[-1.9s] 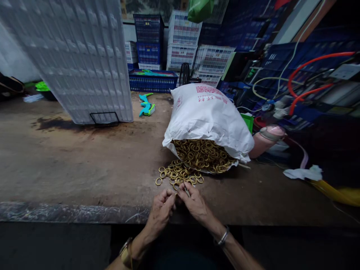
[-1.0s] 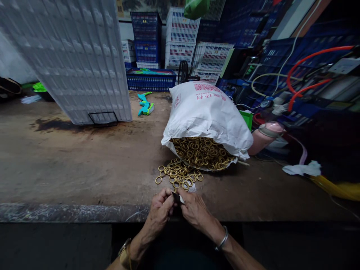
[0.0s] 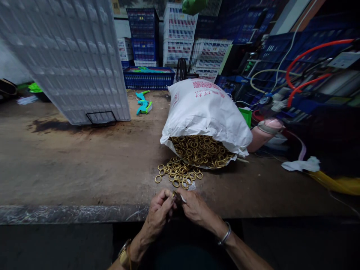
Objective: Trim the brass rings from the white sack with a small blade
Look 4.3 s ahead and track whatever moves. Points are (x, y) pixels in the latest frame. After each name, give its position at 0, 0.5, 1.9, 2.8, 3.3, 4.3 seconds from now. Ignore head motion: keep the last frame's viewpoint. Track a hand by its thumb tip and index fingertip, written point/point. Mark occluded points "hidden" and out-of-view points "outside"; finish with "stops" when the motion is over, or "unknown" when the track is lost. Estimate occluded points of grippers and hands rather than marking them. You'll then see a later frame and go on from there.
small blade with white handle: (182, 197) (178, 185) (180, 188) (184, 185) (184, 184) hidden
brass ring: (174, 195) (162, 200) hidden hidden hidden hidden
brass ring: hidden hidden hidden (176, 180) (176, 180) (184, 192)
left hand: (173, 197)/(172, 205) (164, 189)/(165, 198) (166, 184)/(165, 188) (172, 182)/(172, 183) (175, 185)/(175, 185) (185, 194)/(186, 199)
right hand: (185, 201)/(177, 201) (181, 188)/(176, 183) (184, 189)/(178, 186) (184, 185)/(180, 181) (186, 186)/(182, 184) unknown

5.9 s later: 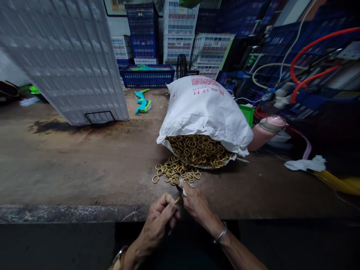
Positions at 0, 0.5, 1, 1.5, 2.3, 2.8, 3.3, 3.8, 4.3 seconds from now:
small blade with white handle: (182, 191) (178, 184) (180, 181) (181, 179) (189, 186) (185, 186) (185, 190) (177, 198) (179, 187)
brass ring: (177, 200) (160, 200) hidden hidden hidden hidden hidden hidden hidden
brass ring: hidden hidden (174, 182) (174, 182) (178, 194) (175, 194) (173, 194) (171, 196) (171, 199)
left hand: (173, 201)/(174, 209) (160, 191)/(164, 194) (166, 192)/(166, 194) (169, 189)/(168, 190) (177, 197)/(179, 194) (174, 195)/(174, 199) (171, 193)/(171, 201) (172, 194)/(169, 203) (168, 198)/(169, 208)
right hand: (186, 194)/(179, 191) (181, 185)/(177, 182) (182, 184)/(179, 176) (182, 181)/(180, 178) (177, 190)/(179, 190) (174, 187)/(177, 193) (178, 188)/(175, 193) (181, 204)/(171, 200) (182, 190)/(176, 185)

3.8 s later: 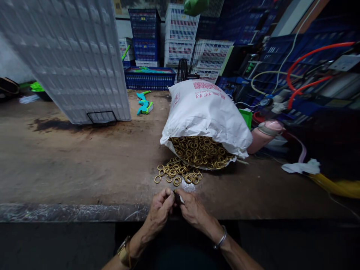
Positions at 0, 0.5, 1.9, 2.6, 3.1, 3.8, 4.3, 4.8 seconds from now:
small blade with white handle: (180, 198) (181, 187) (183, 186) (179, 197) (179, 190) (181, 183) (181, 191) (181, 188)
brass ring: (177, 182) (177, 182) (173, 192) (172, 193) (168, 199) (156, 205) hidden hidden
brass ring: hidden hidden (177, 179) (177, 179) (177, 179) (175, 187) (168, 192) (168, 196)
left hand: (176, 194)/(173, 202) (172, 197)/(173, 207) (173, 190)/(171, 199) (173, 192)/(170, 200) (167, 197)/(167, 205) (162, 191)/(163, 195) (167, 190)/(170, 196) (169, 194)/(169, 202)
right hand: (184, 204)/(174, 200) (185, 190)/(179, 185) (174, 186)/(176, 191) (181, 201)/(174, 200) (183, 195)/(177, 189) (180, 185)/(179, 183) (174, 190)/(175, 193) (172, 189)/(173, 193)

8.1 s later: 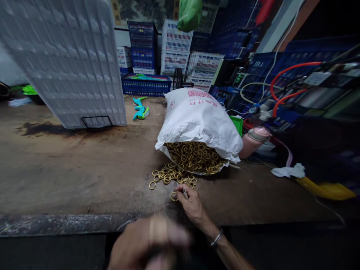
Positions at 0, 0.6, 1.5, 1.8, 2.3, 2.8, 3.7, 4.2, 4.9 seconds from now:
small blade with white handle: (185, 194) (183, 198) (177, 209) (176, 207) (166, 194) (153, 188) (166, 193) (173, 197) (178, 196)
brass ring: (174, 197) (171, 198) (172, 202) (170, 202) (161, 207) (137, 214) (149, 211) hidden hidden
brass ring: (152, 185) (152, 185) (152, 185) (152, 185) (152, 185) hidden hidden (167, 199) (169, 203)
right hand: (178, 192)/(175, 193) (174, 196)/(174, 196) (181, 214)/(173, 211) (181, 214)/(171, 208) (170, 196)/(164, 192) (156, 191)/(153, 186) (165, 198)/(167, 187) (168, 197)/(169, 197) (169, 195)/(172, 200)

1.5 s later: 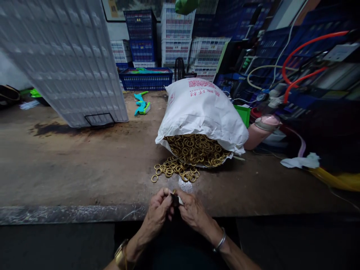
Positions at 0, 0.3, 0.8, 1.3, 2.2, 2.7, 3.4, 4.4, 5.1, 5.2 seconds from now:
small blade with white handle: (179, 200) (178, 199) (168, 187) (156, 181) (168, 186) (175, 189) (179, 188) (173, 188) (159, 173) (160, 173)
brass ring: (173, 194) (171, 194) (162, 199) (139, 206) (151, 203) hidden hidden hidden hidden hidden
brass ring: (154, 178) (154, 178) (154, 178) hidden hidden (169, 192) (171, 195) (168, 198) (143, 199) (143, 199)
left hand: (173, 194)/(173, 199) (173, 195)/(171, 201) (161, 200)/(164, 206) (140, 193)/(141, 197) (155, 191)/(155, 191) (169, 192)/(167, 191) (170, 194)/(170, 202) (165, 198)/(165, 205) (146, 191)/(149, 189) (146, 188)/(148, 190)
right hand: (183, 205)/(175, 203) (183, 205)/(173, 200) (172, 189)/(166, 185) (159, 184)/(156, 179) (167, 190)/(169, 180) (169, 190)/(171, 190) (170, 187)/(174, 193) (176, 193)/(171, 192) (162, 174)/(159, 171) (162, 175)/(159, 172)

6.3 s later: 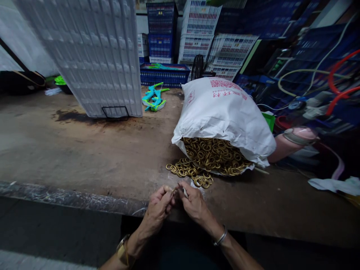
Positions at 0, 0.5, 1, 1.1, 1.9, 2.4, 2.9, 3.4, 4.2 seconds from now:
small blade with white handle: (184, 191) (177, 195) (169, 167) (168, 168) (185, 170) (192, 185) (195, 191) (188, 198) (183, 187)
brass ring: (174, 191) (171, 193) (157, 193) (156, 194) hidden hidden hidden hidden hidden
brass ring: hidden hidden hidden hidden (172, 177) (182, 190) (186, 198) (182, 195) (178, 199)
left hand: (173, 190)/(172, 197) (171, 193)/(170, 201) (156, 187)/(159, 193) (156, 188)/(157, 191) (170, 181)/(171, 180) (184, 193)/(186, 193) (188, 197)/(185, 201) (183, 195)/(179, 199) (174, 200)/(175, 209)
right hand: (180, 191)/(177, 193) (183, 199)/(174, 194) (170, 169)/(170, 167) (169, 168)/(170, 167) (177, 171)/(178, 174) (182, 183)/(184, 189) (186, 190)/(186, 200) (188, 199)/(183, 200) (186, 190)/(181, 187)

